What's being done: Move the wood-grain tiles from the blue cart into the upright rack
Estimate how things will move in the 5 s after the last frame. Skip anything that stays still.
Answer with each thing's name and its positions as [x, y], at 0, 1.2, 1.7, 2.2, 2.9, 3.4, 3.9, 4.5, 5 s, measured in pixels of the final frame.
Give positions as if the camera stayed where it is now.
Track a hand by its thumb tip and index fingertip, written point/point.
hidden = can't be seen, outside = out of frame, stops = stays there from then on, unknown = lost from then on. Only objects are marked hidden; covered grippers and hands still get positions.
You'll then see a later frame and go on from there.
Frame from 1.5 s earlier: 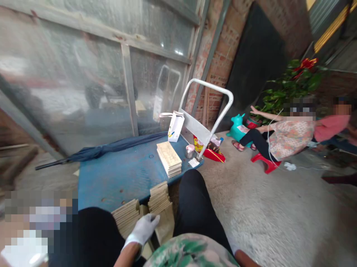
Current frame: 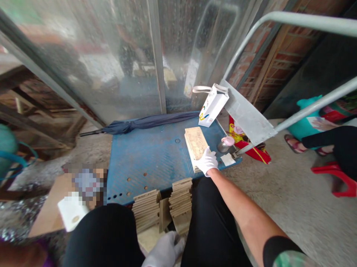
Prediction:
wood-grain tile: [197, 143] [223, 165] [248, 203] [226, 185] [216, 175] [208, 172] [212, 175] [204, 181] [206, 180]
left hand: [184, 242]/[183, 245] [180, 233]/[179, 243] [178, 231]/[177, 241] [181, 235]/[178, 241] [180, 234]/[178, 242] [186, 234]/[183, 241] stops
right hand: [191, 161]/[210, 147] [234, 169]/[228, 172] [262, 196]/[243, 195] [235, 176]/[218, 180] [221, 168]/[214, 171] [215, 162]/[215, 166] [215, 167]/[214, 168] [209, 176]/[210, 177] [212, 172]/[212, 175]

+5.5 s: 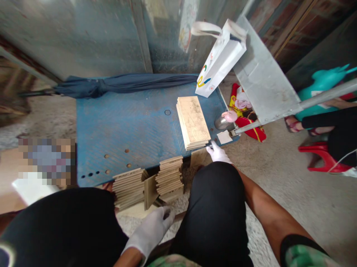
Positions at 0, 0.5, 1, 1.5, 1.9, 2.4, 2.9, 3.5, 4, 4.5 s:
left hand: [172, 216]/[173, 221] [179, 219]/[180, 221] [173, 220]/[171, 224] [163, 213]/[161, 219] [165, 213]/[160, 219] [169, 208]/[164, 212] [163, 215]/[165, 213] [164, 208]/[167, 206] unknown
right hand: [207, 146]/[210, 142] [224, 139]/[224, 140] [210, 171]/[208, 167] [192, 177]/[197, 179] [191, 178]/[197, 178] [195, 180]/[199, 179] [160, 220]/[165, 217] [169, 214]/[174, 208] unknown

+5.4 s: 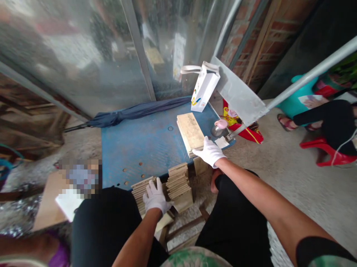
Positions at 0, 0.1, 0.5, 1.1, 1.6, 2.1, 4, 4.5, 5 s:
wood-grain tile: [191, 131] [191, 131] [190, 130] [193, 131] [204, 137] [225, 168] hidden hidden hidden
right hand: [193, 151]/[206, 137] [190, 149]/[204, 134] [186, 149]/[203, 133] [192, 150]/[206, 135] [210, 150]/[210, 150] [240, 166]/[223, 163] [185, 139]/[202, 128] [180, 136]/[195, 121] unknown

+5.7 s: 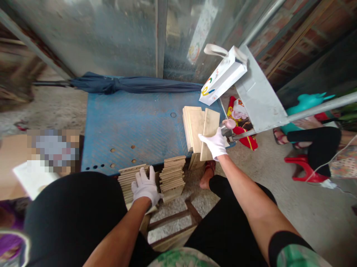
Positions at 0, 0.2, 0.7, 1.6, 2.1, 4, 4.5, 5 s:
wood-grain tile: [210, 134] [216, 147] [208, 158] [196, 160] [195, 163] [202, 161] hidden hidden
right hand: [200, 136]/[218, 127] [205, 147]/[224, 141] [197, 160]/[220, 152] [201, 156]/[205, 149] [199, 156]/[198, 154] [208, 130]/[209, 136] [200, 127]/[200, 132] [200, 128]/[198, 132]

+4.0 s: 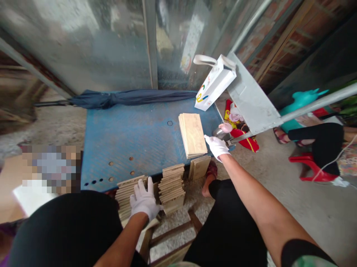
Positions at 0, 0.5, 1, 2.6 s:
small stack of wood-grain tiles: [193, 134] [193, 134] [192, 132] [199, 174]
right hand: [205, 136]/[206, 142] [197, 133]/[198, 139] [197, 134]/[195, 139] [203, 138]/[195, 141]

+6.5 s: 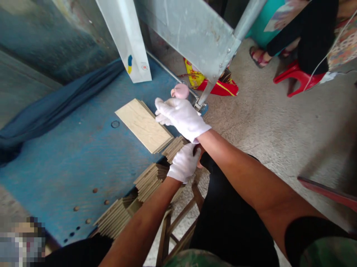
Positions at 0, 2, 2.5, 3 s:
small stack of wood-grain tiles: [175, 149] [173, 159] hidden hidden
small stack of wood-grain tiles: [144, 125] [138, 133] [150, 161] [156, 172]
left hand: [197, 151]/[197, 146] [137, 143]/[144, 147] [151, 173]/[154, 172] [169, 197]/[166, 193]
right hand: [154, 99]/[158, 114] [146, 131]/[155, 141] unknown

